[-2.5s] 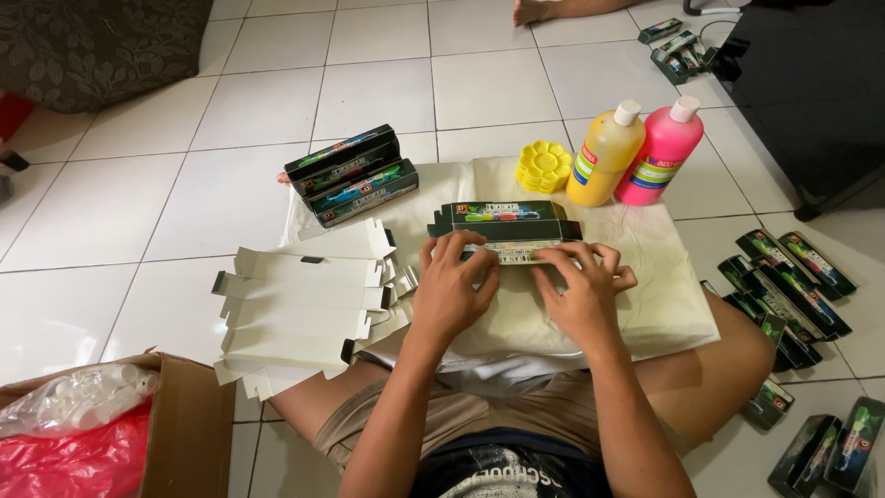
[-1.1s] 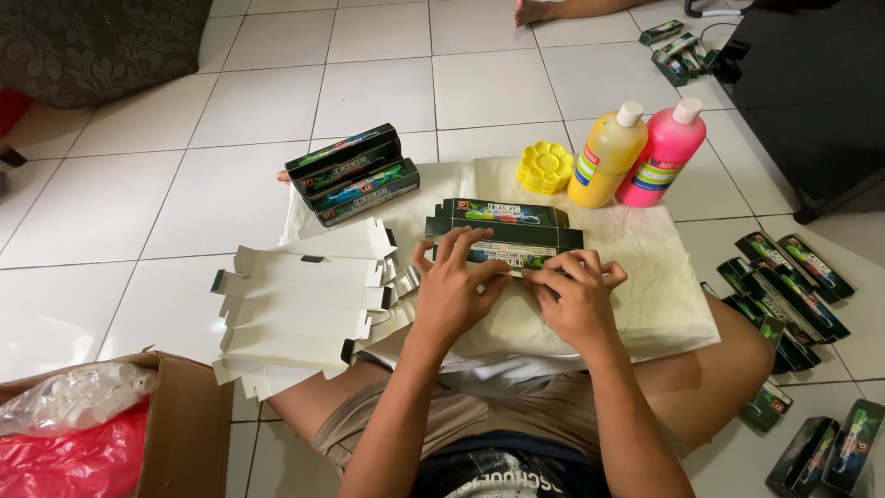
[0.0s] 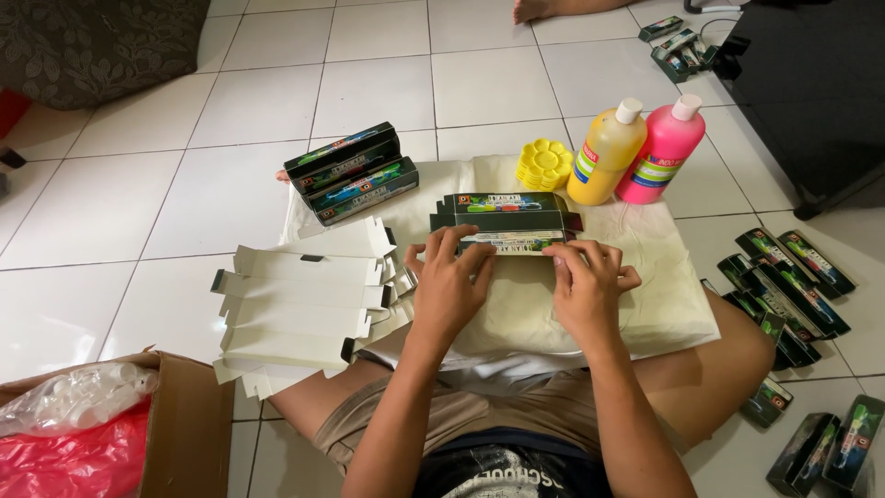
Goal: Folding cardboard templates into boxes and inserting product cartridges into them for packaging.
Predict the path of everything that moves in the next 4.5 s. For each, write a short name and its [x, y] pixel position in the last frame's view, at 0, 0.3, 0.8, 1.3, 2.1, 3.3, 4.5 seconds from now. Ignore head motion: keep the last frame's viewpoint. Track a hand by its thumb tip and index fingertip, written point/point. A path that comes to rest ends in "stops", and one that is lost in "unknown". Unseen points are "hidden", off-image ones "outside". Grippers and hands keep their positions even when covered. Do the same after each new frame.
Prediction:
left hand: [489, 258]/[491, 254] [479, 258]/[495, 260] [470, 253]/[494, 243] [469, 251]/[486, 247] [487, 266]/[491, 262] [497, 270]/[496, 270] [521, 289]/[524, 269]
right hand: [558, 258]/[545, 252] [555, 260]/[552, 252] [563, 255]/[561, 246] [561, 259]/[559, 255] [563, 269]/[547, 253] [530, 296]/[520, 279] [528, 289]/[534, 277]

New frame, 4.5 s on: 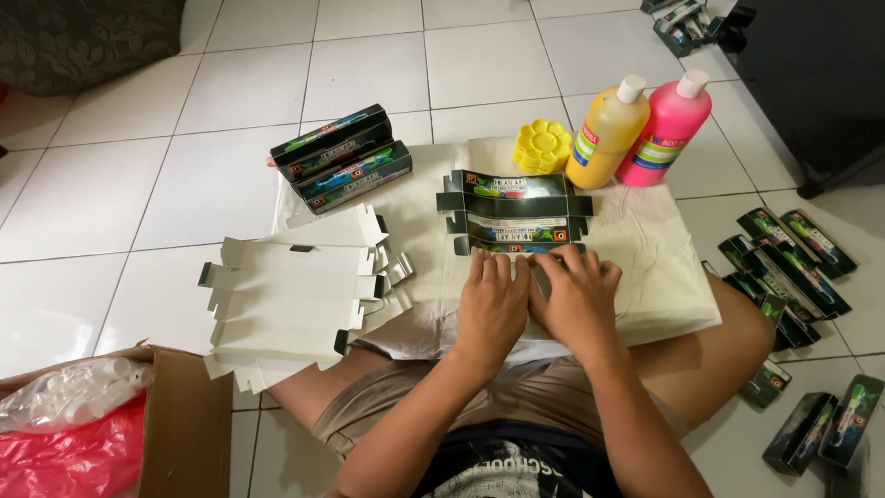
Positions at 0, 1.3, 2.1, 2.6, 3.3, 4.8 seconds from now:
left hand: [518, 276]/[521, 256] [517, 282]/[515, 260] [509, 295]/[491, 267] [513, 296]/[497, 268] stops
right hand: [525, 276]/[532, 264] [542, 278]/[551, 264] [541, 282]/[543, 262] [525, 285]/[522, 267] [525, 290]/[511, 270] [539, 281]/[548, 262]

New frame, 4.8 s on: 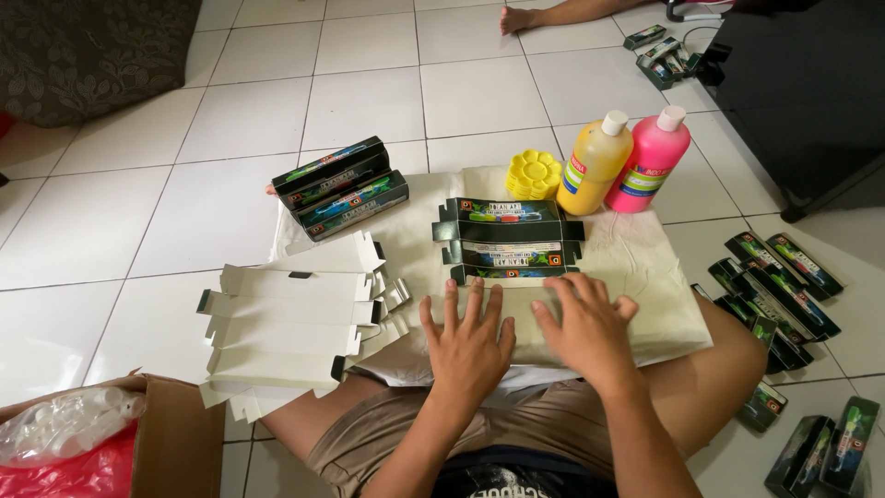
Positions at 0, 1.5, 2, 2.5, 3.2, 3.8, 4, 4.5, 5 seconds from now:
black printed cardboard box template with white inside: [509, 241] [514, 264] [511, 260] stops
left hand: [507, 318]/[496, 291] [478, 286]/[478, 271] [528, 320]/[508, 298] [521, 323]/[520, 298] [509, 313]/[507, 287] stops
right hand: [535, 305]/[544, 286] [553, 282]/[559, 264] [554, 285]/[540, 282] [522, 315]/[514, 295] [519, 305]/[516, 286] [528, 308]/[524, 292] [525, 305]/[525, 290] [529, 303]/[538, 290] [520, 308]/[515, 293]

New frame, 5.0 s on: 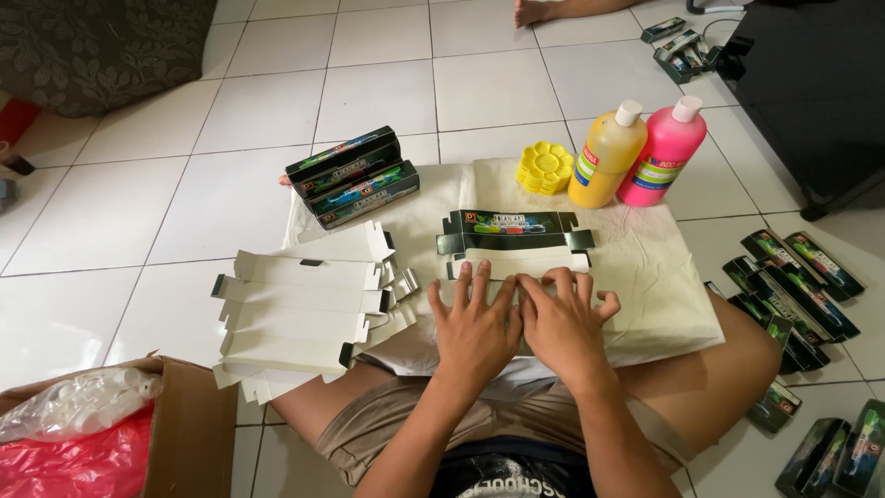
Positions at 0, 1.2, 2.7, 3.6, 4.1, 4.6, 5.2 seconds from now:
left hand: [514, 306]/[511, 279] [515, 311]/[495, 276] [483, 275]/[480, 217] [490, 273]/[491, 247] [494, 276]/[491, 258] [491, 268]/[492, 265] [513, 284]/[523, 273]
right hand: [526, 299]/[521, 284] [558, 276]/[559, 279] [581, 268]/[586, 256] [559, 267]/[558, 245] [548, 275]/[544, 260] [556, 267]/[549, 265] [540, 288]/[532, 270]

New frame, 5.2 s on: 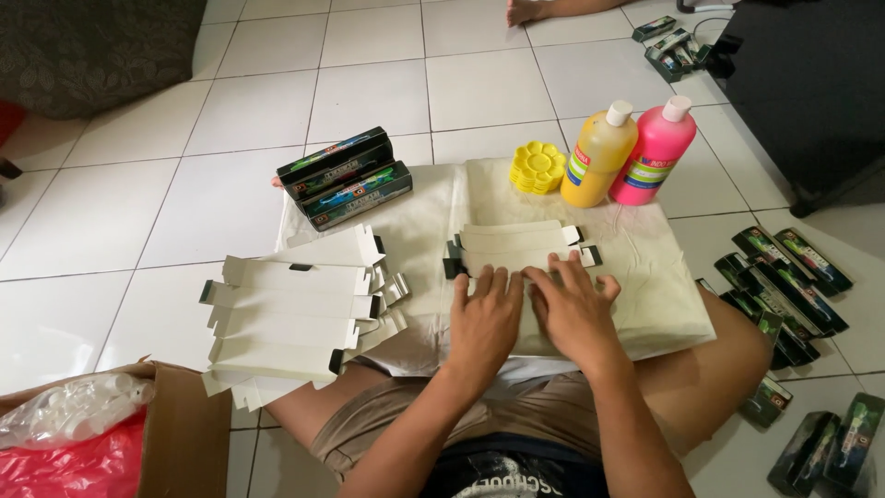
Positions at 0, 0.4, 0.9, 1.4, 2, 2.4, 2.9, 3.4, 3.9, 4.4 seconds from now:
left hand: [505, 286]/[516, 275] [515, 296]/[516, 277] [520, 296]/[527, 278] [536, 291]/[544, 276] [545, 302]/[537, 278] [543, 296]/[534, 272] [544, 300]/[518, 277] [537, 301]/[525, 275] [523, 301]/[520, 277] [517, 286]/[514, 273]
right hand: [533, 290]/[525, 272] [531, 301]/[527, 282] [554, 283]/[557, 276] [548, 287]/[554, 284] [544, 287]/[546, 277] [547, 282]/[551, 276] [547, 283]/[551, 276] [542, 287]/[545, 279] [531, 289]/[537, 284] [524, 282]/[532, 269]

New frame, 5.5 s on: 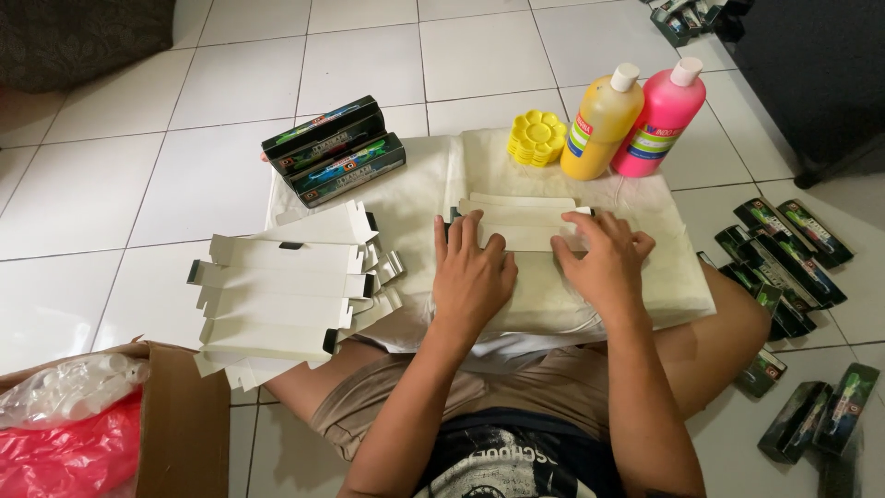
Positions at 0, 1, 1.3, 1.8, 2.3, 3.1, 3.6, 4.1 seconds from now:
black printed cardboard box template with white inside: [520, 224] [537, 219] [541, 224] [545, 223] [528, 213] [509, 213] stops
left hand: [507, 256]/[495, 249] [491, 243]/[459, 179] [486, 248]/[464, 179] [496, 251]/[467, 179] [479, 236]/[441, 177] [483, 242]/[481, 222] [492, 257]/[491, 249] [491, 254]/[489, 250]
right hand: [553, 239]/[563, 217] [593, 226]/[617, 196] [598, 226]/[610, 206] [613, 222]/[615, 215] [559, 237]/[612, 192] [507, 264]/[509, 248] [503, 263]/[506, 247] [510, 259]/[522, 245]

